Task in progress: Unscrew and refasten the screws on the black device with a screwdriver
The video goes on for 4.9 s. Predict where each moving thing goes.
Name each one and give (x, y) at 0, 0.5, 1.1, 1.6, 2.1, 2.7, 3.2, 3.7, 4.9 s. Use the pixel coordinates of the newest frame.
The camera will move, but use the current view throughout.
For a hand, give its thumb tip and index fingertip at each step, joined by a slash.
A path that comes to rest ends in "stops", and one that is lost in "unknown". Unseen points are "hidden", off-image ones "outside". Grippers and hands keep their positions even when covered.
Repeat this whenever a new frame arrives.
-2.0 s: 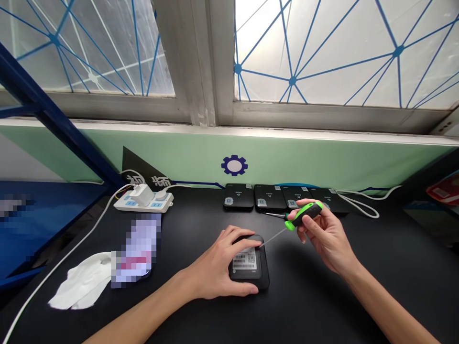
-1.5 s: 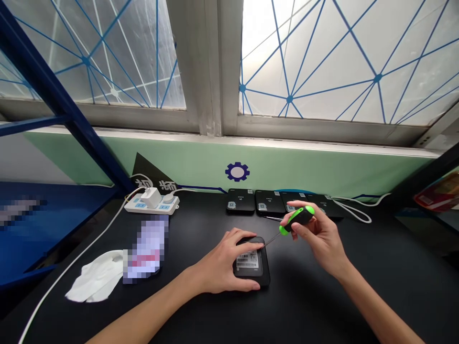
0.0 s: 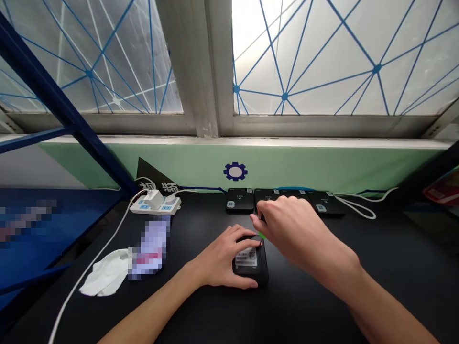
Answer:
green and black screwdriver: (263, 234) (263, 228) (263, 222) (266, 230) (266, 224) (269, 221) stops
left hand: (257, 295)/(263, 251) (256, 291)/(265, 247) (253, 290)/(262, 244) (252, 292)/(262, 240) (253, 291)/(262, 242) (253, 279)/(258, 234) (245, 242)/(251, 238) stops
right hand: (261, 216)/(271, 230) (265, 218)/(270, 227) (261, 221)/(273, 232) (272, 231)/(266, 235) (264, 224)/(256, 211) (268, 222)/(270, 224) (272, 227)/(266, 223) (271, 227)/(268, 223) (267, 223)/(269, 222)

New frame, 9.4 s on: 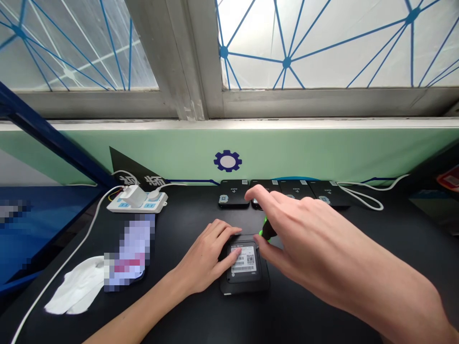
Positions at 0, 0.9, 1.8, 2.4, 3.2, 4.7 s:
right hand: (262, 230)/(265, 228) (260, 228)/(264, 219) (266, 225)/(272, 232) (268, 225)/(273, 236) (265, 223)/(272, 234) (272, 226)/(271, 230)

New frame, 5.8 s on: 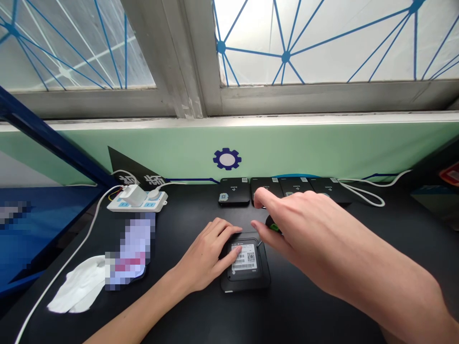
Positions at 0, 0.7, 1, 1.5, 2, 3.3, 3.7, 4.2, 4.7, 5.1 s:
right hand: (272, 225)/(266, 221) (270, 231)/(270, 234) (271, 231)/(274, 239) (272, 232)/(278, 241) (272, 233)/(282, 248) (268, 227)/(269, 231) (280, 234)/(270, 238) (278, 232)/(274, 240) (274, 221)/(275, 233) (274, 218)/(274, 231)

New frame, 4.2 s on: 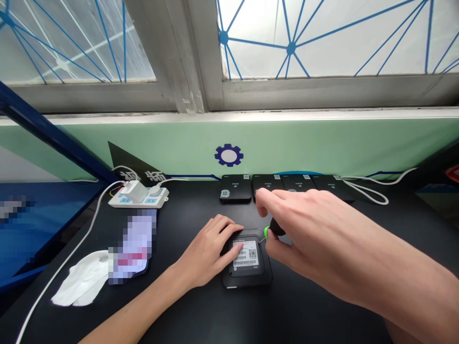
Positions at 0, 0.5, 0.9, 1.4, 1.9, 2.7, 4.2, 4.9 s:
right hand: (282, 229)/(278, 237) (278, 218)/(278, 230) (278, 215)/(278, 228) (275, 215)/(280, 227) (274, 221)/(277, 230) (272, 225)/(274, 237) (267, 220)/(268, 221) (268, 220)/(272, 225)

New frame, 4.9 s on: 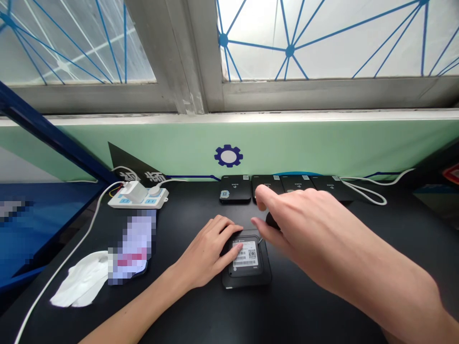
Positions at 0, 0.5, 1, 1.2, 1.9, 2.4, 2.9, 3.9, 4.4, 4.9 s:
green and black screwdriver: (271, 221) (274, 222) (270, 225) (274, 226) (280, 224) (272, 226) (266, 225) stops
right hand: (267, 220)/(272, 225) (275, 223)/(275, 230) (275, 225)/(275, 229) (262, 227)/(275, 228) (279, 220)/(282, 221) (276, 228)/(277, 229) (270, 228)/(273, 232) (274, 225)/(272, 230) (274, 224)/(273, 229) (276, 226)/(271, 224)

